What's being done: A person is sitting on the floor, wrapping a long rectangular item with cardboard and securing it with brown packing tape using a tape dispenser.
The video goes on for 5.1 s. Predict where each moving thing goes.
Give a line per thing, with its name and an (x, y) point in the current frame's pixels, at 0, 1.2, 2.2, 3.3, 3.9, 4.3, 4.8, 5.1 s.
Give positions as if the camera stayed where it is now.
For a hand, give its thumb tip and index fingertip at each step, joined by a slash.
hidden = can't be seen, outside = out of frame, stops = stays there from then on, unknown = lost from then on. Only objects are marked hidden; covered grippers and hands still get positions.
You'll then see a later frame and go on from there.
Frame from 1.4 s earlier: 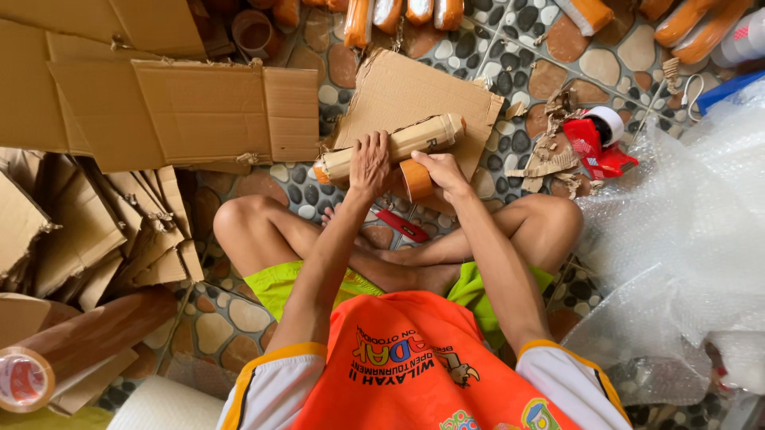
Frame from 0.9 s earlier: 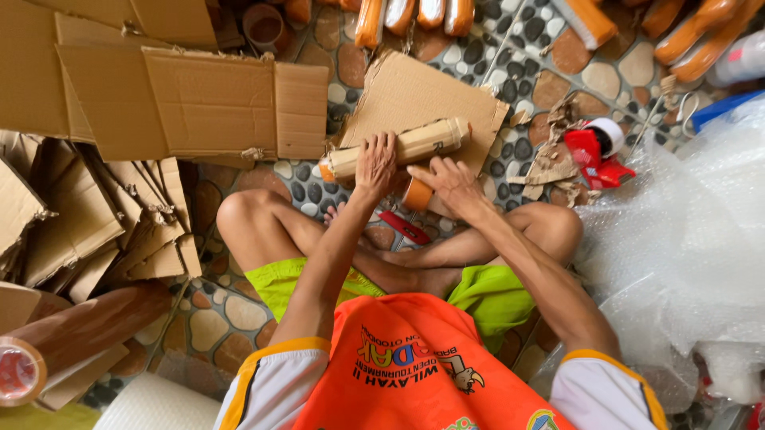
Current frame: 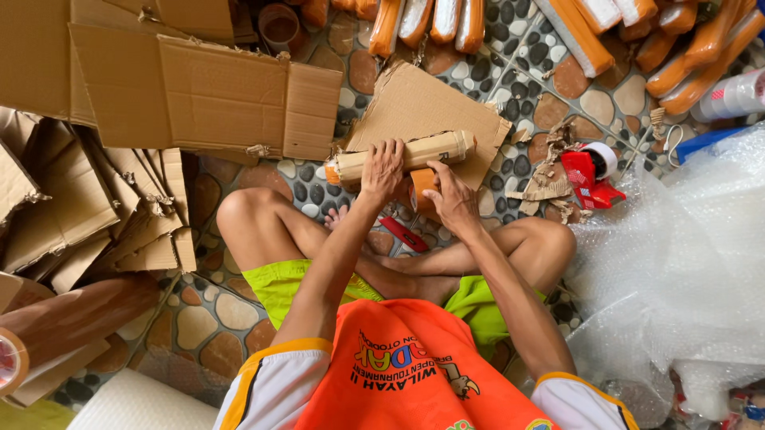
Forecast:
cardboard-wrapped long package: (400, 158) (400, 154) (404, 162) (401, 153) (419, 159) (424, 220) (442, 159) (393, 157)
brown packing tape roll: (423, 189) (419, 188) (422, 180) (425, 168) (469, 216) (449, 219) (403, 209) (395, 212)
left hand: (399, 170)/(402, 145) (401, 169)/(402, 142) (412, 180)/(403, 147) (398, 157)/(396, 149) (423, 189)/(411, 142) (421, 235)/(421, 210) (429, 197)/(433, 145) (406, 185)/(417, 152)
right hand: (426, 197)/(431, 167) (426, 206)/(428, 184) (401, 145)/(406, 140) (409, 166)/(427, 163) (447, 216)/(458, 221) (420, 228)/(422, 218) (421, 190)/(410, 199) (386, 209)/(388, 204)

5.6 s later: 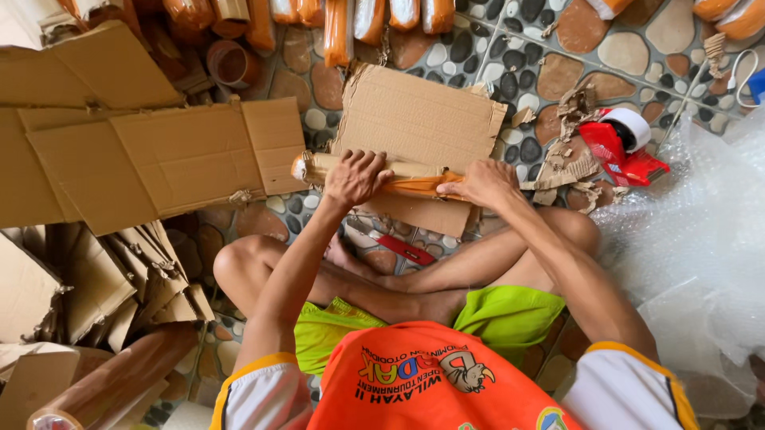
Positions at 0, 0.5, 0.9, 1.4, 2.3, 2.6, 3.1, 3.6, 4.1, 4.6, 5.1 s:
cardboard-wrapped long package: (382, 177) (408, 179) (394, 159) (374, 168) (367, 137) (348, 149) (348, 154) (418, 185) (358, 145) (363, 144) (434, 147)
brown packing tape roll: (469, 188) (528, 203) (460, 192) (456, 213) (399, 162) (411, 176) (447, 195) (546, 189) (450, 206) (444, 207) (469, 178)
left hand: (397, 179)/(391, 157) (472, 213)/(475, 161) (339, 111)/(362, 102) (333, 143)/(338, 111) (364, 166)/(336, 74) (305, 116)/(281, 92) (377, 185)/(397, 158) (464, 231)/(471, 190) (270, 72)/(293, 74) (416, 197)/(415, 163) (435, 124)/(451, 86)
right hand: (439, 194)/(471, 196) (504, 196)/(508, 199) (445, 201)/(455, 199) (426, 204)/(454, 216) (387, 135)/(411, 159) (397, 185)/(401, 184) (424, 190)/(448, 196) (518, 192)/(540, 203) (425, 204)/(449, 212) (426, 195)/(439, 209) (460, 165)/(464, 174)

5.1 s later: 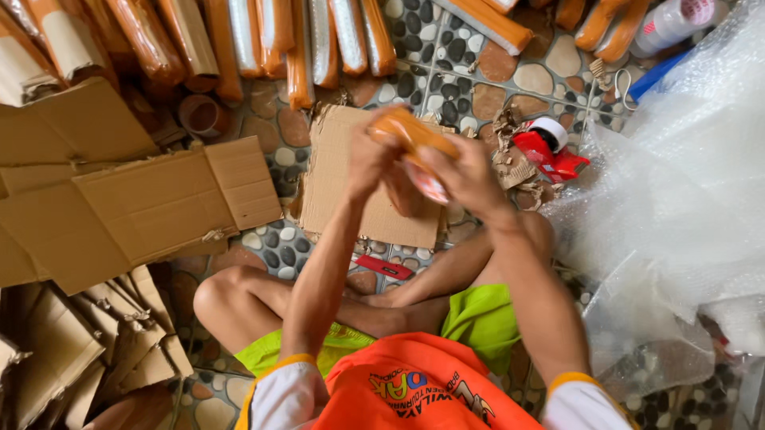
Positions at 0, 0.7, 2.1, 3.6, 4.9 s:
cardboard-wrapped long package: (397, 161) (335, 140) (428, 182) (395, 207) (400, 202)
brown packing tape roll: (430, 174) (410, 208) (301, 222) (310, 233) (285, 214)
red utility knife: (382, 268) (382, 268) (382, 268) (351, 216) (378, 266)
left hand: (395, 137)/(403, 108) (371, 153)/(344, 146) (360, 208)/(317, 209) (313, 218)/(317, 223) (291, 210)/(286, 210)
right hand: (420, 163)/(425, 172) (392, 202)/(406, 215) (400, 218)/(384, 187) (359, 245)/(355, 238) (356, 229)/(336, 187)

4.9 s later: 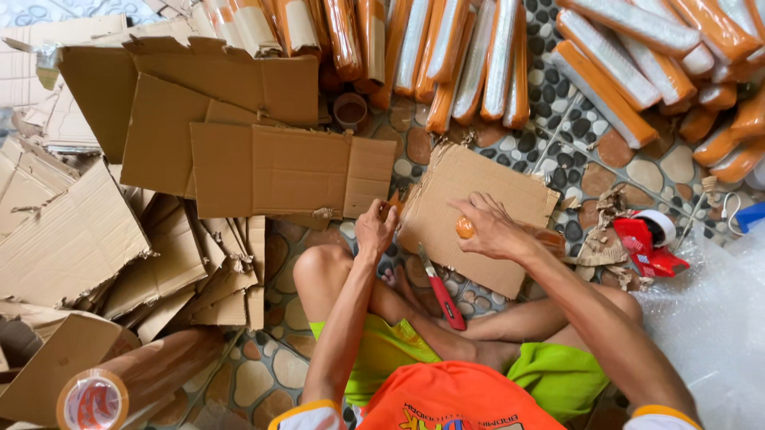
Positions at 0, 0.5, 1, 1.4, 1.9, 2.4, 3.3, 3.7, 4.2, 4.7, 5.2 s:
cardboard-wrapped long package: (508, 235) (340, 25) hidden hidden hidden hidden hidden hidden hidden hidden hidden
brown packing tape roll: (385, 213) (385, 213) (351, 228) (353, 236) stops
small cardboard sheet: (472, 215) (472, 215) (480, 210) (479, 207) (483, 209) (470, 210) (478, 209) (478, 210) (474, 210) (477, 204) (478, 194)
long orange and white wrapped item: (518, 66) (518, 66) (518, 66) (518, 66) (518, 66) (518, 66) (463, 236) (459, 238) (465, 226) (471, 214) (477, 203)
left hand: (397, 210)/(391, 209) (394, 210)/(389, 211) (371, 228)/(367, 208) (452, 277)/(462, 243) (464, 250)/(464, 231) (464, 262)/(446, 243) (477, 267)/(470, 254) (475, 257)/(468, 245) (457, 211)/(436, 202) (430, 197)/(425, 188) (470, 230)/(478, 191)
right hand: (459, 246)/(453, 203) (347, 76)/(371, 12) (477, 287)/(466, 246) (490, 261)/(486, 257) (501, 266)/(508, 224) (479, 235)/(485, 225) (511, 261)/(501, 235) (505, 254)/(495, 242) (482, 252)/(488, 221) (475, 245)/(490, 217) (479, 212)/(500, 197)

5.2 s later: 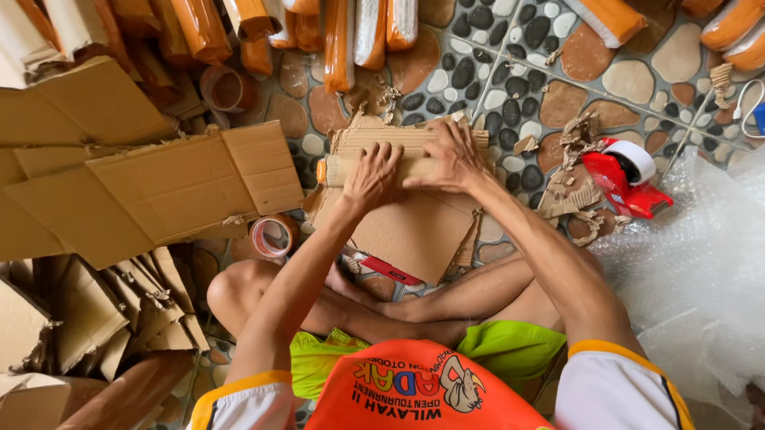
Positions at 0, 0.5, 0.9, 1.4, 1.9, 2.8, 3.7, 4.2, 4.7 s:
brown packing tape roll: (273, 236) (273, 236) (273, 236) (273, 236) (273, 236) (273, 236) (273, 236) (275, 242) (415, 232)
small cardboard sheet: (406, 158) (404, 165) (407, 196) (403, 209) (405, 199) (401, 203) (406, 202) (405, 202) (396, 189)
long orange and white wrapped item: (404, 171) (400, 167) (402, 195) (401, 207) (401, 199) (398, 203) (407, 200) (409, 199) (400, 185)
torn cardboard strip: hidden hidden hidden hidden (459, 164) (422, 152) (454, 118) (473, 99) (473, 99)
left hand: (402, 205)/(401, 158) (405, 176)/(405, 137) (416, 222)/(415, 179) (410, 232)/(403, 193) (411, 227)/(401, 189) (393, 208)/(390, 180) (403, 210)/(395, 183) (358, 196)/(353, 193) (407, 200)/(385, 179)
right hand: (401, 190)/(427, 161) (398, 169)/(419, 144) (418, 222)/(420, 187) (453, 182)/(477, 186) (472, 146)/(470, 165) (408, 153)/(400, 156) outside/(465, 26) (287, 244)/(312, 235) (411, 253)/(450, 226)

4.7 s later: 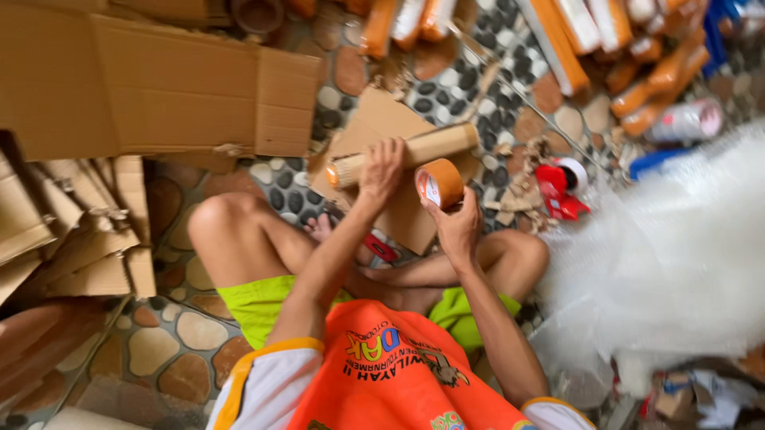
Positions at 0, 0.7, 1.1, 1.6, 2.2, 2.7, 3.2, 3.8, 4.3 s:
brown packing tape roll: (439, 184) (423, 203) (421, 200) (418, 198) (420, 199) (418, 200) (420, 199) stops
left hand: (411, 168)/(402, 141) (398, 172)/(407, 152) (400, 177)/(406, 151) (400, 170)/(407, 151) (396, 172)/(406, 152) (397, 172)/(407, 152) (401, 171)/(406, 152) stops
right hand: (423, 207)/(461, 190) (423, 212)/(435, 178) (428, 210)/(431, 181) (433, 203)/(426, 187) (428, 216)/(432, 190) (423, 217)/(424, 207) (429, 236)/(424, 236) (426, 200)/(423, 201) (414, 260)/(410, 264)

